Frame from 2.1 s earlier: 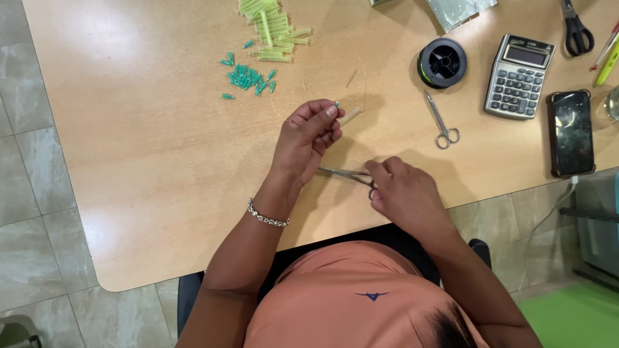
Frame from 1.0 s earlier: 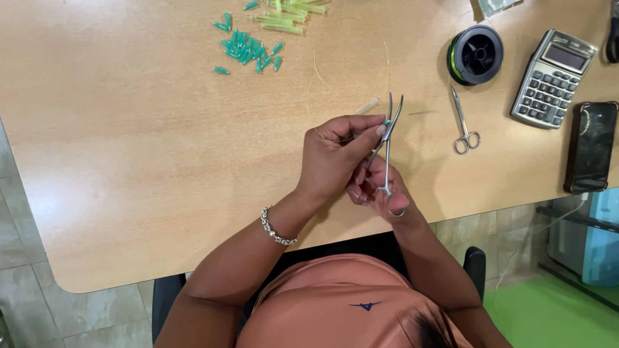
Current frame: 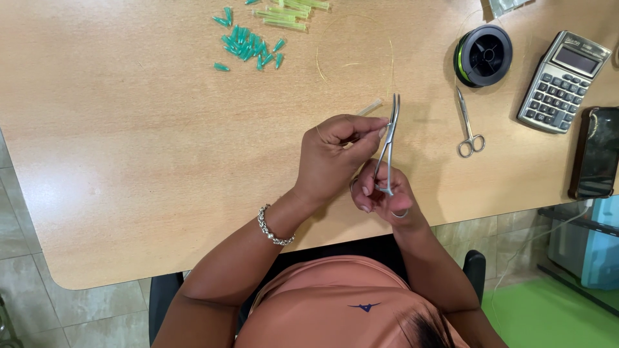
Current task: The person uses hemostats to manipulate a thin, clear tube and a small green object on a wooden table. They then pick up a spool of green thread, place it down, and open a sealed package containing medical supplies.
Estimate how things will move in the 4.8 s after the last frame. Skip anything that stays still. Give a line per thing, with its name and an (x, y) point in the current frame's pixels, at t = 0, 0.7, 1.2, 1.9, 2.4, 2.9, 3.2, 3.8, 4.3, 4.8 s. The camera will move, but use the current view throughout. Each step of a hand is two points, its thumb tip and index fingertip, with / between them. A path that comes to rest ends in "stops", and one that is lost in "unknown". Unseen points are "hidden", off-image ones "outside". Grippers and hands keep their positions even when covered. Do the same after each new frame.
left hand: (379, 135)/(381, 122) (385, 136)/(384, 129) (384, 137)/(385, 135) (383, 136)/(383, 139) (384, 136)/(383, 140) (383, 135)/(385, 133) (381, 135)/(384, 128) stops

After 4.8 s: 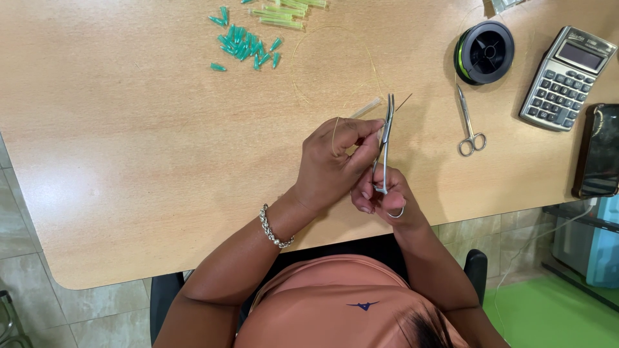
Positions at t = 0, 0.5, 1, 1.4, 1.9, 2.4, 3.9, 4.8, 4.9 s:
curved steel hemostat: (385, 144) (386, 144) (384, 143) (384, 144) (385, 143) (384, 144) (486, 158) (489, 155) (475, 152)
small green needle hub with needle and thin yellow thread: (384, 123) (385, 123) (384, 122) (383, 122) (385, 123) (383, 123) (398, 153) (399, 153) (396, 148)
left hand: (376, 132)/(380, 122) (377, 133)/(381, 123) (375, 132)/(379, 120) (376, 131)/(381, 122) (377, 132)/(380, 120) (376, 130)/(380, 119) (390, 158)/(395, 154) (396, 161)/(397, 150) (393, 155)/(394, 144)
right hand: (404, 205)/(367, 195) (412, 206)/(366, 194) (407, 202)/(366, 193) (404, 203)/(367, 194) (405, 204)/(364, 193) (402, 203)/(364, 193) (405, 145)/(437, 155) (423, 151)/(442, 153) (429, 157)/(426, 162)

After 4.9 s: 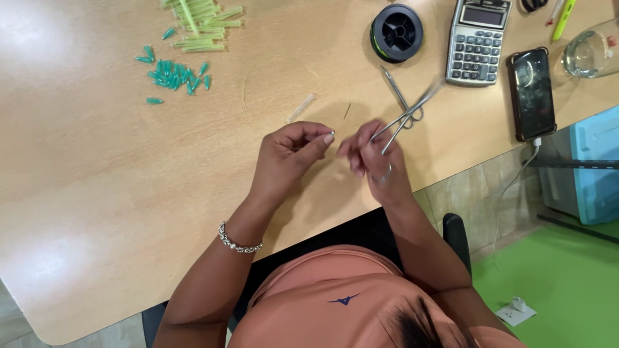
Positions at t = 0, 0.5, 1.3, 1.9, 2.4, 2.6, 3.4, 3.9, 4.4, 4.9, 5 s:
curved steel hemostat: (402, 120) (345, 165) (356, 160) (389, 159) (429, 142) (434, 149) (423, 152) stops
small green needle hub with needle and thin yellow thread: (333, 133) (340, 141) (356, 142) (384, 136) (422, 123) (438, 123) (434, 122) (432, 123) stops
left hand: (331, 140)/(330, 130) (337, 148)/(335, 137) (354, 152)/(353, 142) (378, 146)/(380, 132) (419, 129)/(415, 119) (433, 133)/(432, 121) (427, 133)/(430, 121) (425, 134)/(428, 124) stops
right hand: (364, 134)/(366, 140) (369, 233)/(325, 207) (381, 225)/(338, 206) (405, 215)/(371, 209) (449, 200)/(408, 196) (464, 213)/(415, 201) (451, 219)/(406, 209) (451, 219)/(403, 208) (445, 216)/(407, 210) (455, 216)/(407, 208) (455, 217)/(399, 200)

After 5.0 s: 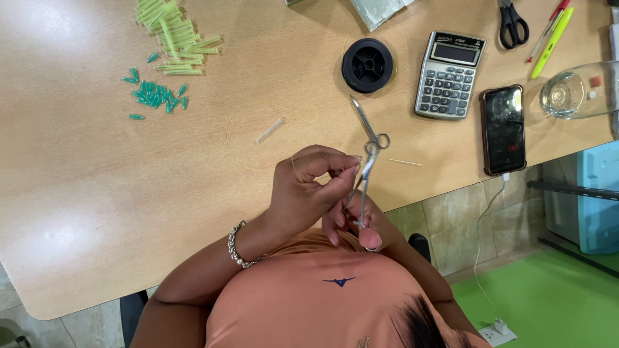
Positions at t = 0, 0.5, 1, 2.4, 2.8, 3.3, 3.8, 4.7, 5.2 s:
curved steel hemostat: (365, 184) hidden hidden (354, 175) stops
small green needle hub with needle and thin yellow thread: (360, 160) (357, 162) (355, 164) (350, 154) stops
left hand: (354, 171)/(356, 161) (351, 171)/(351, 165) (350, 170)/(351, 164) (344, 164)/(346, 154) (345, 164)/(347, 155) (346, 166)/(350, 159) (345, 164)/(350, 160) (343, 164)/(348, 158) (344, 162)/(344, 167)
right hand: (381, 249)/(342, 224) (363, 160)/(395, 162) (368, 157)/(402, 161) (378, 238)/(338, 223) (378, 238)/(343, 225) (373, 241)/(341, 224) (369, 240)/(346, 227) (371, 243)/(340, 224) (360, 236)/(348, 224)

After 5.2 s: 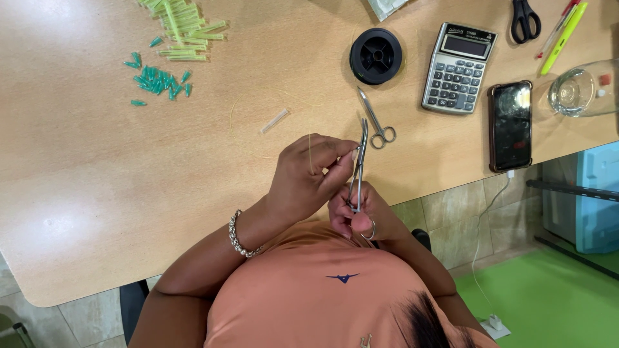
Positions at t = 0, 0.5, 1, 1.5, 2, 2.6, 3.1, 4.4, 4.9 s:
curved steel hemostat: (360, 167) (360, 167) (360, 166) (442, 159) (465, 149) (530, 121) (544, 112) (412, 135) (320, 150)
small green needle hub with needle and thin yellow thread: (358, 146) (358, 146) (359, 145) (360, 145) (360, 153) (127, 157) outside (298, 129) (301, 128)
left hand: (353, 151)/(353, 157) (352, 150)/(352, 157) (353, 150)/(357, 155) (355, 149)/(355, 154) (354, 158)/(356, 155) (132, 163)/(128, 155) (23, 164)/(19, 156) (297, 137)/(296, 127) (300, 136)/(297, 123)
right hand: (367, 228)/(353, 216) (369, 230)/(353, 217) (361, 225)/(354, 216) (369, 156)/(399, 154) (385, 136)/(423, 144) (490, 92)/(513, 116) (541, 81)/(536, 86) (341, 162)/(372, 139) (357, 200)/(299, 199)

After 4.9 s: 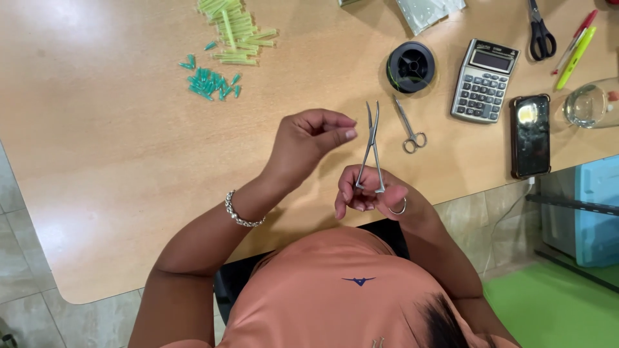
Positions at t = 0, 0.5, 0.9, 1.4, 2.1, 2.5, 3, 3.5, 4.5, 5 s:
right hand: (414, 194)/(344, 196) (406, 200)/(343, 199) (404, 198)/(349, 203) (423, 189)/(367, 207) (410, 195)/(361, 208) (407, 199)/(363, 210) (394, 192)/(365, 210) (401, 186)/(357, 203) stops

